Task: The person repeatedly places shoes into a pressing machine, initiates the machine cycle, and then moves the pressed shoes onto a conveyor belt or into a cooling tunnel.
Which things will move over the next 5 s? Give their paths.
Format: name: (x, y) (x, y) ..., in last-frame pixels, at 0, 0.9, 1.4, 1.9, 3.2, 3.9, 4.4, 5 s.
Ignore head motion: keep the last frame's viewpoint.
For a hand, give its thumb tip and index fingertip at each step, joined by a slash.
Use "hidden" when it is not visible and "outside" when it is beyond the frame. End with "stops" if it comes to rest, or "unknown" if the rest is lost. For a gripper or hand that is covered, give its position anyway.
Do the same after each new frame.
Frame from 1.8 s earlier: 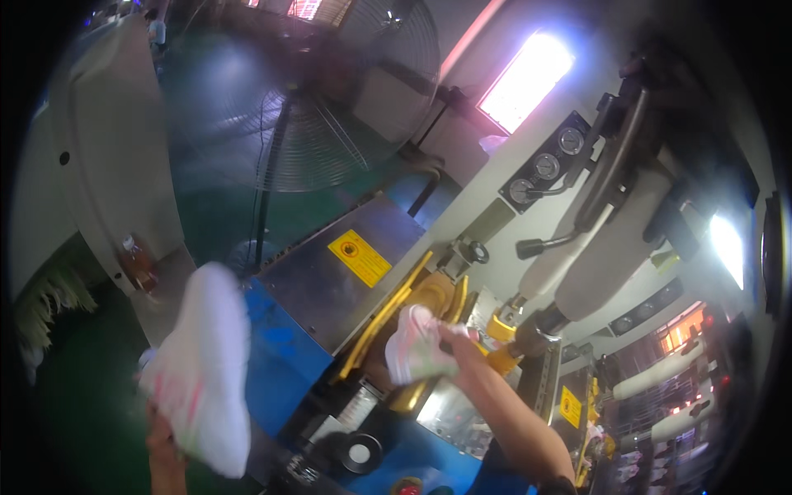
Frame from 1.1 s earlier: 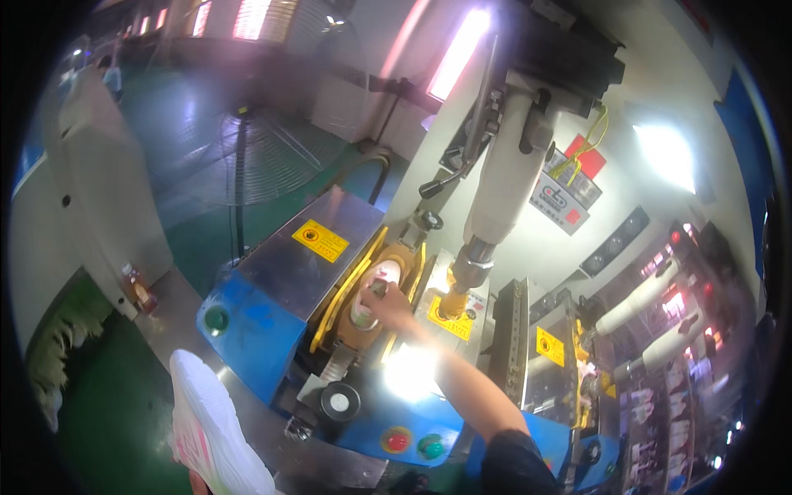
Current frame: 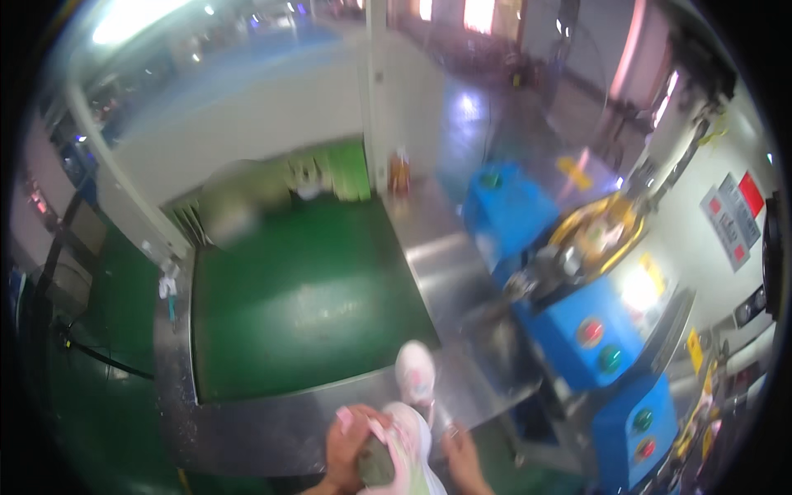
white and pink sneaker: (398, 455) outside outside hidden hidden hidden hidden hidden
white and pink sneaker: hidden hidden hidden hidden (305, 297) (508, 342) outside outside
white and pink sneaker: hidden hidden hidden hidden hidden (699, 413) (699, 413) (685, 420)
left hand: (362, 413)/(376, 411) outside unknown
right hand: (428, 440)/(433, 429) outside unknown

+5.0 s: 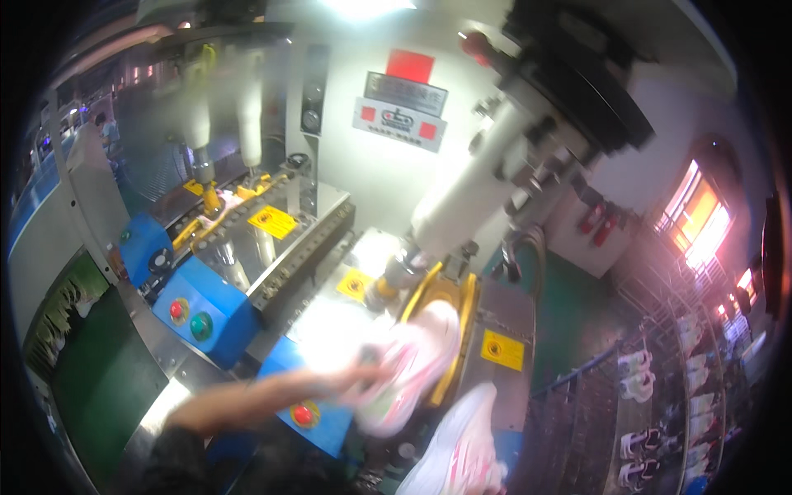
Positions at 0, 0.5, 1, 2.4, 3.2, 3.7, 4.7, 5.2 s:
white and pink sneaker: (217, 213) (217, 213) (217, 213) (217, 213) hidden hidden (220, 228) (177, 199)
white and pink sneaker: (460, 452) (446, 343) (438, 335) (435, 327) stops
white and pink sneaker: (406, 365) (178, 457) (237, 447) (183, 443) hidden hidden (173, 420) (173, 420)
white and pink sneaker: (80, 311) (80, 311) (80, 311) (80, 311) (96, 308) (136, 409) (193, 334) (226, 315)
left hand: (394, 380)/(390, 364) outside (218, 459)/(223, 456) (206, 457)/(176, 439) (137, 451)/(126, 443) (129, 430)/(124, 426) (247, 271)/(236, 252) (212, 235)/(222, 229)
right hand: (472, 486)/(484, 470) (439, 343)/(458, 340) (434, 339)/(461, 327) (270, 370)/(267, 355) (109, 310)/(99, 297) (162, 415)/(163, 387) (216, 402)/(226, 399) (241, 359)/(265, 356)

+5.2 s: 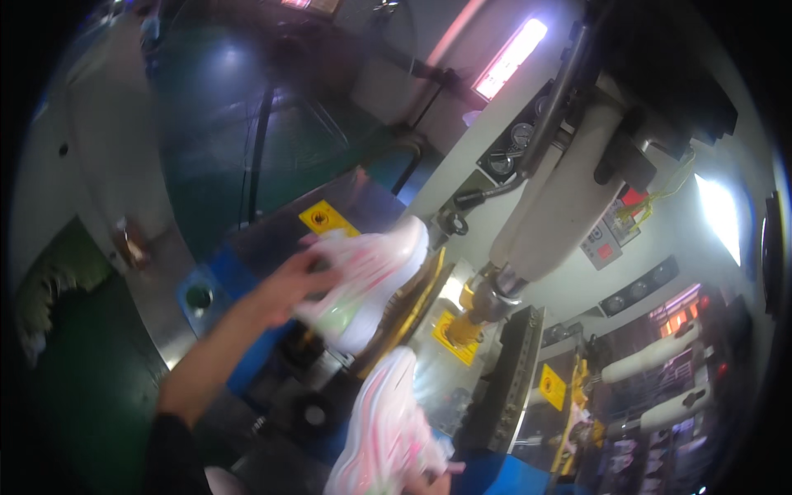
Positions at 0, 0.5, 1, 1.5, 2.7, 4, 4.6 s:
white and pink sneaker: (363, 280) (156, 438) (206, 474) outside outside hidden hidden
white and pink sneaker: (223, 483) (223, 483) (223, 483) (223, 483) outside hidden hidden
white and pink sneaker: (390, 433) (390, 322) (423, 284) stops
left hand: (340, 293)/(344, 274) (136, 466)/(138, 450) outside/(178, 474) outside outside outside outside
right hand: (401, 475)/(413, 459) (388, 309)/(412, 308) (351, 371)/(371, 336) outside outside outside (97, 425)/(82, 402)

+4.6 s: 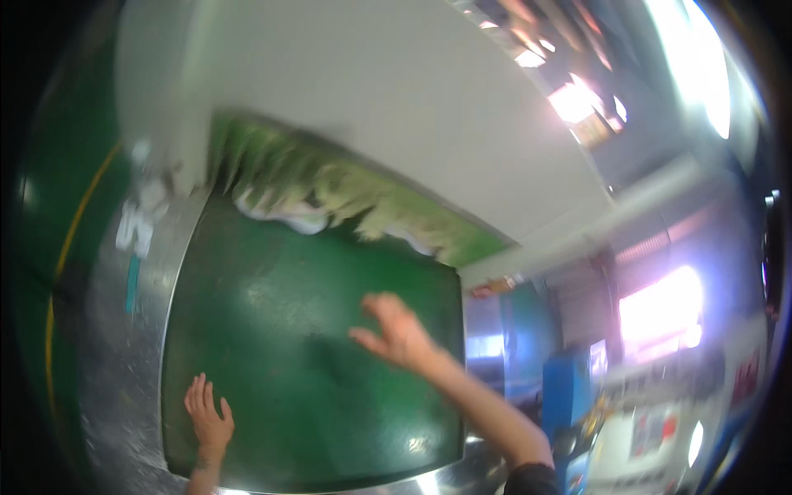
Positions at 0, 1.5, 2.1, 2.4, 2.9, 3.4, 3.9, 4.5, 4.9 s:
white and pink sneaker: (282, 210) outside outside outside outside outside outside stops
left hand: (222, 400)/(209, 381) outside outside outside outside outside outside outside/(364, 480) (331, 462)/(321, 441)
right hand: (367, 337)/(379, 306) outside outside outside outside outside outside outside outside

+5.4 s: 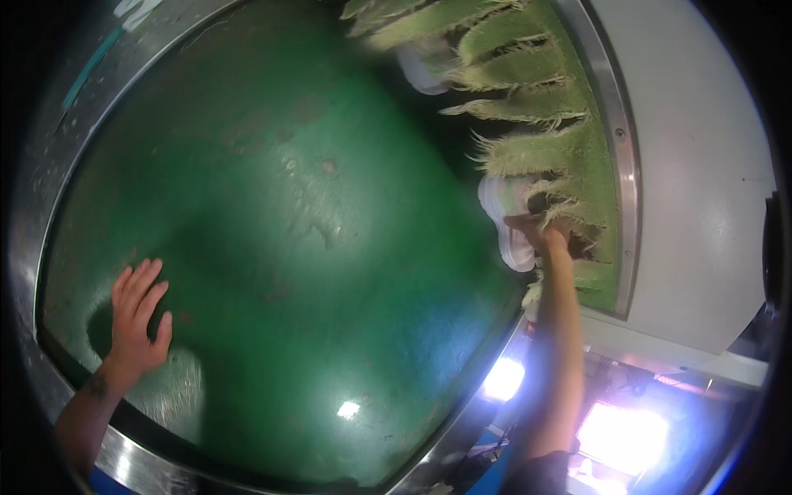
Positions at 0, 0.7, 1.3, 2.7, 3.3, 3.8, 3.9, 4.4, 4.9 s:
white and pink sneaker: (561, 483) (561, 483) (561, 483) (493, 459) outside outside outside outside hidden
white and pink sneaker: (511, 220) outside outside (522, 462) (521, 474) (521, 474) (521, 474) hidden hidden
left hand: (160, 319)/(159, 288) outside outside/(513, 480) (427, 455)/(430, 428) outside outside outside outside unknown
right hand: (507, 216)/(525, 192) outside outside (525, 455)/(523, 461) outside outside outside outside unknown

